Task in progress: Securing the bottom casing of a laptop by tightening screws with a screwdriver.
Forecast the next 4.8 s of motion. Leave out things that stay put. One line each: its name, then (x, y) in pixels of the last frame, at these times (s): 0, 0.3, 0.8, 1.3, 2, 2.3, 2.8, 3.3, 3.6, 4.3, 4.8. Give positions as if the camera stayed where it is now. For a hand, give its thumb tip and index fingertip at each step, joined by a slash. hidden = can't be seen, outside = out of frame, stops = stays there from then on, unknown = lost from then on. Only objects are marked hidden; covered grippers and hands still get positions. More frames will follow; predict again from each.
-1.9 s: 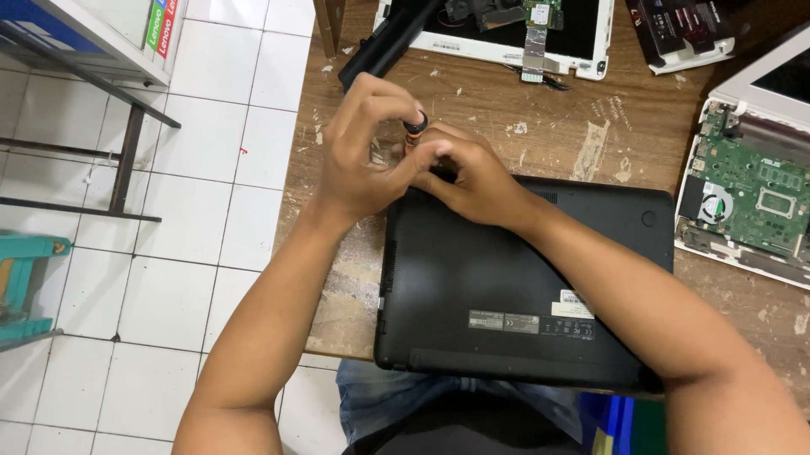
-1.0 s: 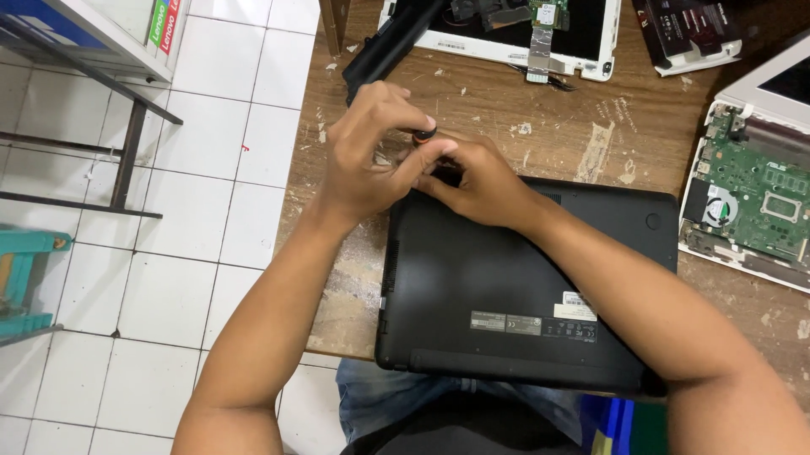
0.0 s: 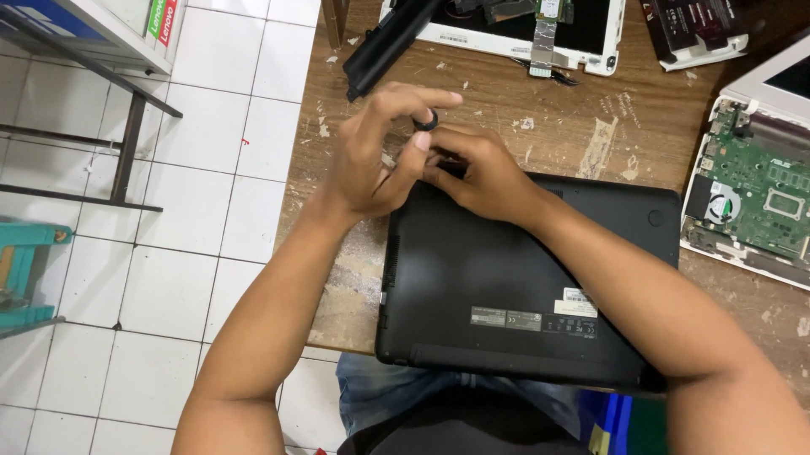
left hand: (426, 133)/(429, 116) (445, 133)/(441, 119) (447, 138)/(437, 128) (445, 130)/(440, 117) (439, 134)/(438, 117) (458, 136)/(438, 120) (460, 137)/(432, 114) (450, 140)/(435, 107) (446, 129)/(440, 112) (444, 132)/(436, 110) (424, 128)/(432, 111)
right hand: (418, 168)/(411, 159) (415, 173)/(409, 154) (417, 174)/(413, 158) (414, 178)/(407, 155) (421, 158)/(428, 156) (414, 173)/(418, 151) (421, 162)/(416, 153) (424, 158)/(425, 153) (417, 165)/(415, 149) (428, 158)/(410, 147) (424, 156)/(404, 139)

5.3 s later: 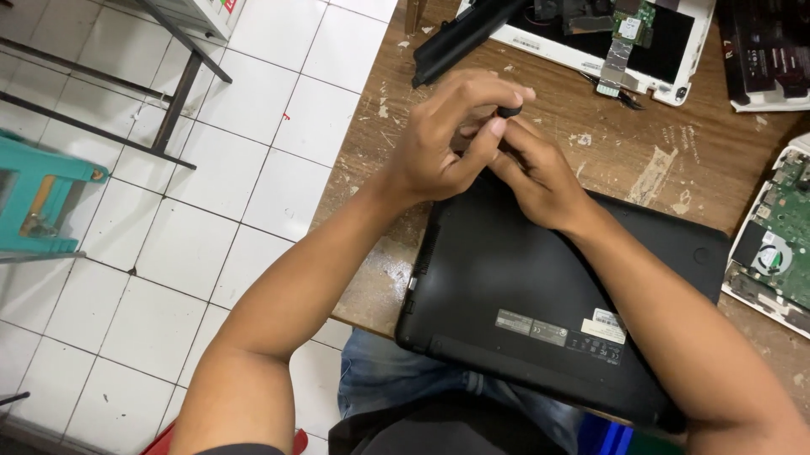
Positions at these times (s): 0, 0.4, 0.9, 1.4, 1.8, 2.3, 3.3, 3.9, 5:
black laptop: (563, 289) (563, 289) (563, 289) (563, 289) (563, 289) (563, 289) (570, 294) (561, 276) (565, 230)
orange and black screwdriver: (494, 126) (497, 125) (556, 93) (530, 101) (510, 111) (518, 111) (481, 123) (468, 127) (424, 127)
left hand: (500, 120)/(517, 104) (515, 128)/(525, 92) (493, 174)/(467, 169) (500, 172)/(468, 179) (511, 189)/(484, 170) (514, 201)/(494, 164) (511, 129)/(493, 131) (483, 131)/(454, 147) (434, 125)/(405, 147)
right hand: (486, 151)/(467, 130) (489, 147)/(478, 132) (528, 123)/(531, 113) (503, 130)/(518, 127) (492, 146)/(503, 128) (504, 147)/(509, 129) (604, 267)/(608, 239) (624, 404)/(692, 346) (662, 324)/(695, 248)

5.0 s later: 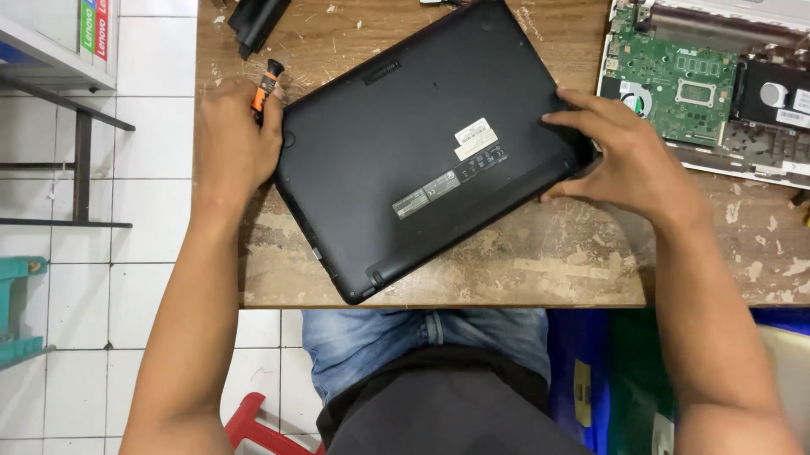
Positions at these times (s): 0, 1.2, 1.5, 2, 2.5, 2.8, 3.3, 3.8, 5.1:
orange and black screwdriver: (261, 96) (255, 127) (265, 130) (257, 148) (263, 153) (272, 153) (253, 162) (257, 142) (227, 145)
left hand: (271, 90)/(251, 122) (284, 187)/(251, 155) (297, 189)/(260, 153) (292, 193)/(267, 152) (227, 192)/(231, 153) (234, 185)/(232, 159) (249, 167)/(202, 133) (257, 147)/(242, 122) (245, 131)/(216, 126)
right hand: (549, 205)/(546, 121) (268, 145)/(237, 71) (267, 145)/(240, 78) (262, 162)/(231, 110) (263, 166)/(238, 112) (270, 170)/(255, 118) (256, 174)/(224, 131) (268, 164)/(288, 156) (230, 180)/(242, 171)

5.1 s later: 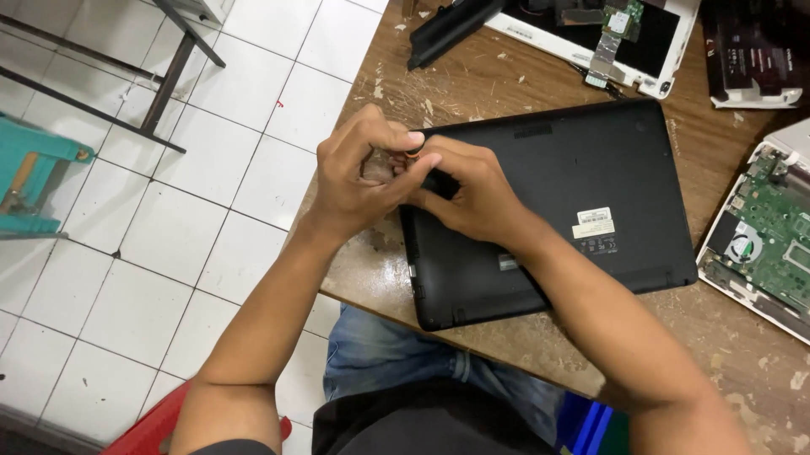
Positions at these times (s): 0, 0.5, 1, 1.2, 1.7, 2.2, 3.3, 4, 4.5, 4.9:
orange and black screwdriver: (411, 157) (417, 163) (420, 163) (418, 168) (429, 171) (425, 166) (421, 174) stops
left hand: (434, 152)/(418, 140) (434, 169)/(423, 158) (428, 168)/(426, 153) (437, 171)/(425, 155) (433, 206)/(445, 153) (422, 179)/(443, 144) (444, 196)/(437, 152) (418, 204)/(441, 152) (418, 207)/(436, 148) (417, 205)/(434, 144)
right hand: (393, 185)/(409, 182) (408, 190)/(404, 172) (411, 190)/(416, 173) (415, 194)/(423, 171) (416, 197)/(414, 186) (410, 191)/(412, 159) (416, 186)/(406, 190) (413, 190)/(403, 156) (415, 184)/(403, 173) (412, 183)/(406, 169)

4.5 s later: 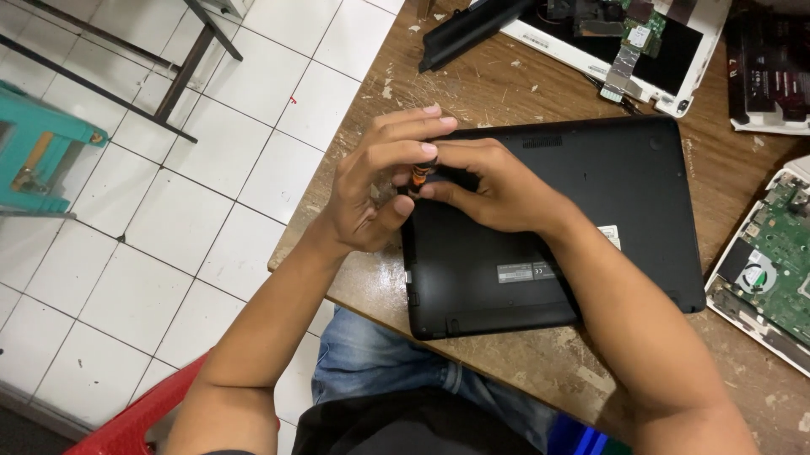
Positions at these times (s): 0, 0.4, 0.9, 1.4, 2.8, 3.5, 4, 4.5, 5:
left hand: (414, 213)/(438, 152) (413, 211)/(435, 149) (418, 216)/(438, 148) (440, 177)/(426, 154) (437, 176)/(421, 150) (434, 170)/(426, 146) (440, 190)/(442, 144) (433, 197)/(439, 146) (427, 215)/(439, 148)
right hand: (416, 189)/(403, 177) (413, 187)/(407, 173) (405, 208)/(407, 165) (410, 198)/(421, 169) (408, 194)/(422, 173) (411, 197)/(412, 181) (413, 192)/(420, 165) (418, 187)/(413, 154) (421, 187)/(416, 171)

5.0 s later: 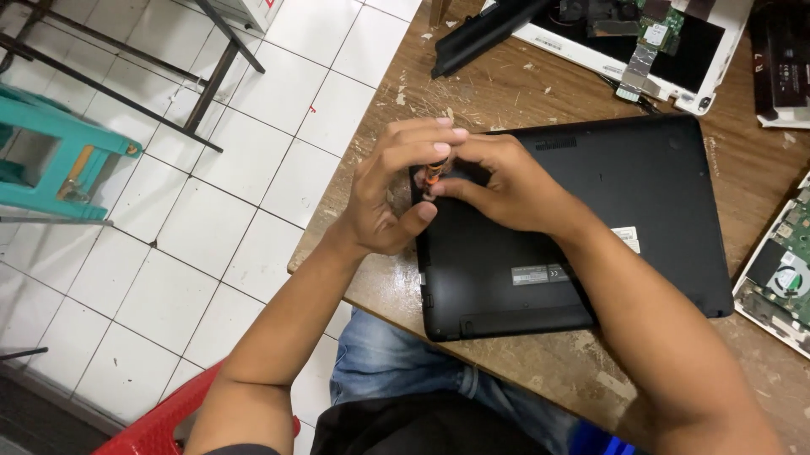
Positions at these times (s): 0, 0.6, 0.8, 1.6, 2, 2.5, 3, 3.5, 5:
black laptop: (570, 226) (570, 226) (570, 226) (570, 226) (570, 226) (570, 226) (570, 226) (570, 226) (574, 273)
orange and black screwdriver: (433, 176) (429, 176) (426, 174) (413, 177) (419, 169) (432, 157) (470, 119) (459, 130) (670, 352)
left hand: (438, 216)/(449, 151) (419, 216)/(448, 144) (419, 218)/(446, 144) (447, 186)/(419, 156) (441, 178)/(422, 152) (421, 168)/(413, 103) (450, 194)/(430, 193) (462, 199)/(440, 194) (479, 202)/(433, 197)
right hand: (433, 190)/(428, 174) (417, 199)/(422, 159) (423, 186)/(415, 177) (423, 192)/(413, 189) (424, 194)/(413, 186) (427, 189)/(429, 175) (449, 154)/(461, 139) (438, 158)/(453, 151) (655, 352)/(636, 346)

